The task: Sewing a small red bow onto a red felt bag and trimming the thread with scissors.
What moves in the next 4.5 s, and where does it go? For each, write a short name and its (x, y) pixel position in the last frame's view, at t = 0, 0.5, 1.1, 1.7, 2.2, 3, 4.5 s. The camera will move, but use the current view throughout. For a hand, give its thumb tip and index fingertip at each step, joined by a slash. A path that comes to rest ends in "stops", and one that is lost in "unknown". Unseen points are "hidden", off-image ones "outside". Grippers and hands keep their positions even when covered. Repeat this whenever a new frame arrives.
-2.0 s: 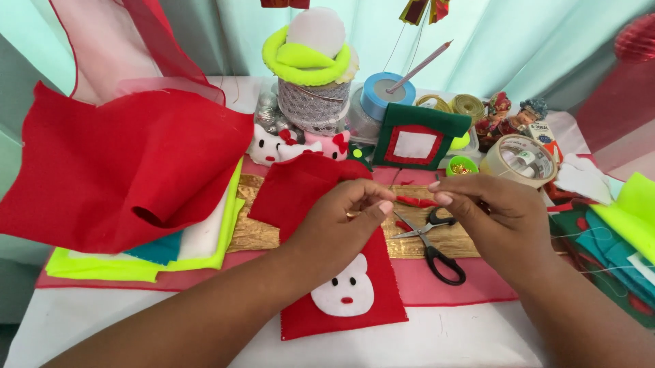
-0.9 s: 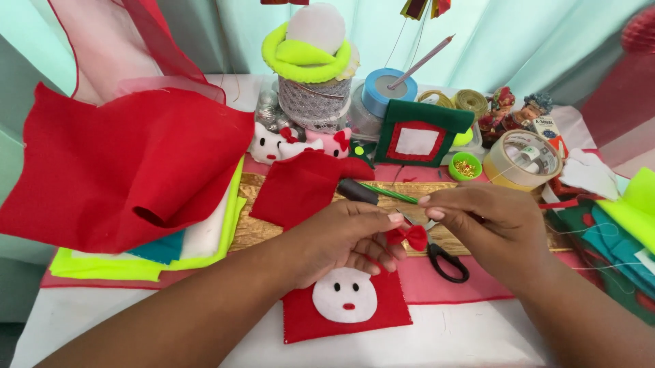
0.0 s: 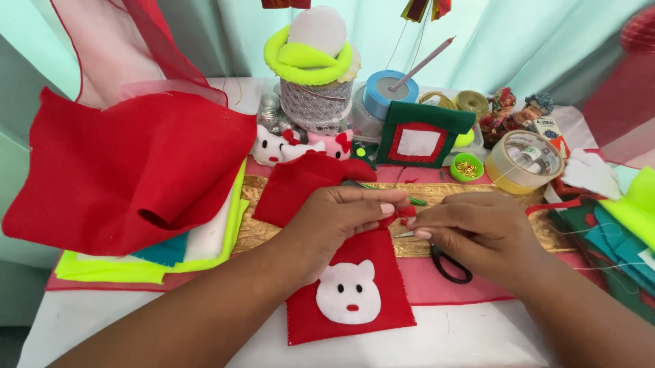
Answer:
small red felt bow: (398, 215) (383, 204) (384, 212) (390, 243) (374, 248) (385, 214) (385, 253)
thin white thread: (409, 208) (397, 210) (390, 212) hidden hidden hidden hidden
left hand: (391, 207)/(405, 193) (370, 181)/(377, 170) (373, 183)/(384, 180) (389, 206)/(390, 223) (370, 207)/(389, 211) (363, 199)/(379, 196) (388, 229)/(399, 224)
right hand: (425, 233)/(414, 224) (413, 240)/(399, 236) (405, 239)/(395, 240) (407, 240)/(429, 251) (413, 243)/(404, 240) (407, 225)/(397, 221) (411, 237)/(408, 233)

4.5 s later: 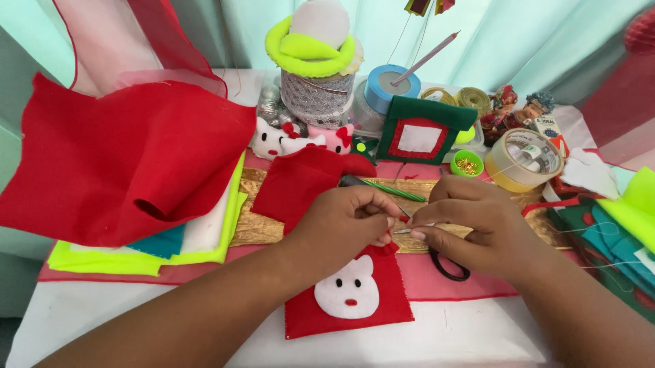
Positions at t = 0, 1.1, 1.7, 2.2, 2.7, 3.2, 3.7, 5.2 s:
small red felt bow: (385, 246) (398, 230) (399, 233) (394, 232) (395, 225) (401, 214) (401, 214) (412, 219)
left hand: (389, 223)/(400, 219) (396, 209)/(404, 206) (397, 211)/(404, 206) (395, 207)/(400, 202) (397, 207)/(405, 204) (396, 209)/(404, 203) (386, 196)/(398, 187) (409, 227)/(405, 221)
right hand: (412, 231)/(409, 227) (416, 206)/(414, 188) (416, 208)/(411, 200) (405, 226)/(400, 216) (401, 215)/(409, 212) (408, 209)/(402, 204) (408, 203)/(408, 202) (421, 215)/(419, 214)

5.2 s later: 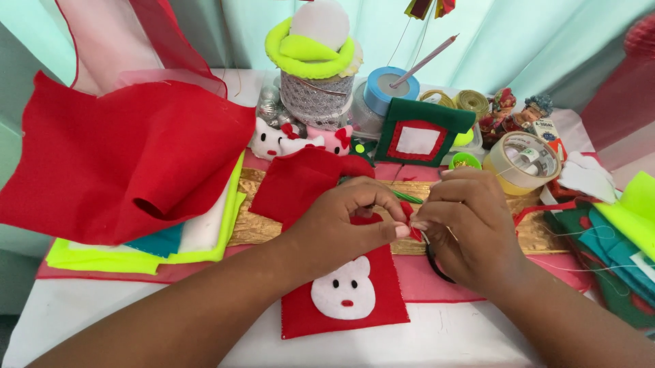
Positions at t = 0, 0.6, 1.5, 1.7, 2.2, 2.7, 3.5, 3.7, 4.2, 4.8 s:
small red felt bow: (410, 221) (412, 219) (413, 222) (415, 224) (391, 240) (372, 217) (370, 199) (373, 188) (387, 183) (387, 184)
thin white thread: hidden (413, 222) (414, 226) (417, 227) hidden hidden (403, 193) (408, 179) (422, 168) (428, 165)
left hand: (407, 229)/(403, 223) (405, 227)/(406, 227) (388, 198)/(390, 205) (406, 224)/(410, 221) (400, 214)/(406, 220) (373, 186)/(382, 187) (347, 159)/(356, 164) (347, 156)/(354, 164) (356, 166)/(362, 177) (357, 173)/(361, 180)
right hand: (419, 218)/(418, 217) (427, 213)/(424, 211) (428, 213)/(426, 217) (427, 215)/(423, 217) (425, 212)/(414, 182) (386, 230)/(378, 195) (435, 191)/(426, 204) (454, 173)/(445, 193) (470, 149)/(455, 165) (478, 143)/(464, 159)

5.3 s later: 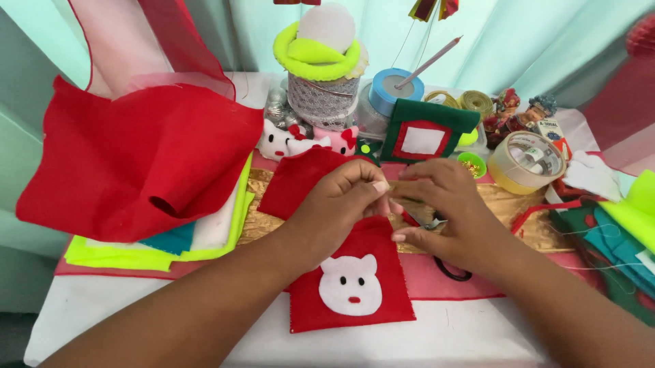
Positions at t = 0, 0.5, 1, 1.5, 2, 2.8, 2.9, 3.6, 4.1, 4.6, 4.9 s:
small red felt bow: (383, 220) (413, 194) (402, 195) (405, 203) (407, 213) (399, 214) (401, 214) (383, 190) (387, 196) (379, 183) (383, 191)
black-handled scissors: (432, 227) (432, 227) (432, 227) (432, 227) (432, 227) (432, 227) (432, 227) (432, 227) (439, 236) (452, 222) (448, 198)
left hand: (383, 184)/(391, 187) (404, 206)/(398, 200) (392, 201)/(388, 208) (393, 206)/(393, 213) (397, 209)/(402, 207) (391, 212)/(395, 207) (392, 214)/(396, 208) (380, 198)/(382, 182) (376, 182)/(381, 178) (365, 174)/(371, 172) (368, 172)/(380, 170)
right hand: (390, 236)/(389, 188) (427, 187)/(407, 191) (423, 194)/(417, 177) (416, 207)/(413, 200) (417, 213)/(413, 207) (401, 219)/(404, 204) (405, 216)/(407, 206) (433, 250)/(437, 226) (436, 237)/(434, 228) (442, 216)/(429, 220) (445, 184)/(433, 178)

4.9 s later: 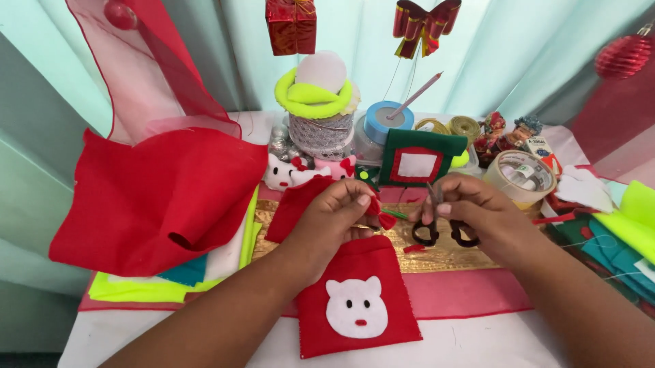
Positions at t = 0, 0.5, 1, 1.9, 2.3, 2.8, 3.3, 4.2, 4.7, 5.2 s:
small red felt bow: (380, 214) (399, 242) (401, 234) (384, 209) (370, 204) (371, 205) (365, 190) stops
black-handled scissors: (438, 218) (432, 233) (433, 231) (439, 208) (442, 202) (425, 213) (430, 223) (417, 221) (414, 220) (421, 230)
left hand: (364, 197)/(375, 195) (393, 225)/(401, 224) (404, 234)/(401, 212) (386, 214)/(386, 212) (372, 203)/(375, 204) (369, 204)/(376, 205) (362, 191)/(366, 190) (366, 196)/(369, 195) (367, 196)/(371, 196) (362, 192)/(370, 189)
right hand: (436, 205)/(425, 199) (403, 247)/(401, 239) (406, 244)/(406, 242) (426, 203)/(409, 197) (424, 205)/(414, 199) (433, 216)/(407, 182) (418, 241)/(407, 199) (418, 242)/(407, 204) (425, 237)/(404, 203) (429, 252)/(407, 223)

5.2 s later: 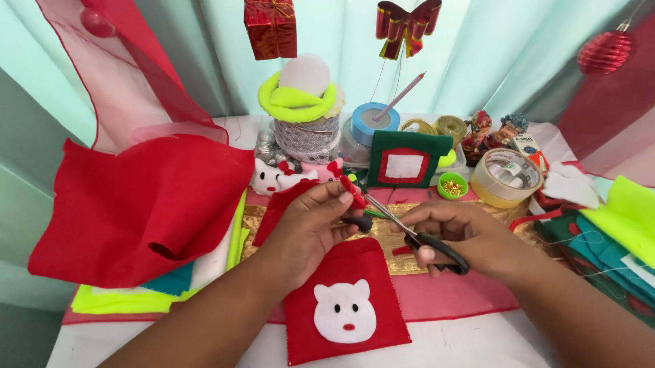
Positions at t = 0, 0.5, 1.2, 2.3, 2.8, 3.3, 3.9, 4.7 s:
small red felt bow: (352, 192) (357, 196) (355, 195) (349, 195) (349, 200) (352, 202) (355, 204) (381, 221)
black-handled scissors: (407, 231) (404, 230) (401, 231) (393, 271) (398, 277) stops
left hand: (349, 194)/(358, 191) (355, 200)/(363, 193) (352, 198)/(361, 194) (345, 194)/(349, 190) (343, 198)/(352, 196) (346, 201)/(353, 199) (350, 204)/(357, 199) (378, 225)/(382, 221)
right hand: (416, 254)/(395, 224) (414, 252)/(396, 227) (412, 255)/(398, 226) (423, 281)/(388, 266) (394, 230)/(388, 216) (379, 229)/(380, 223) (625, 104)/(614, 108) (417, 209)/(409, 188)

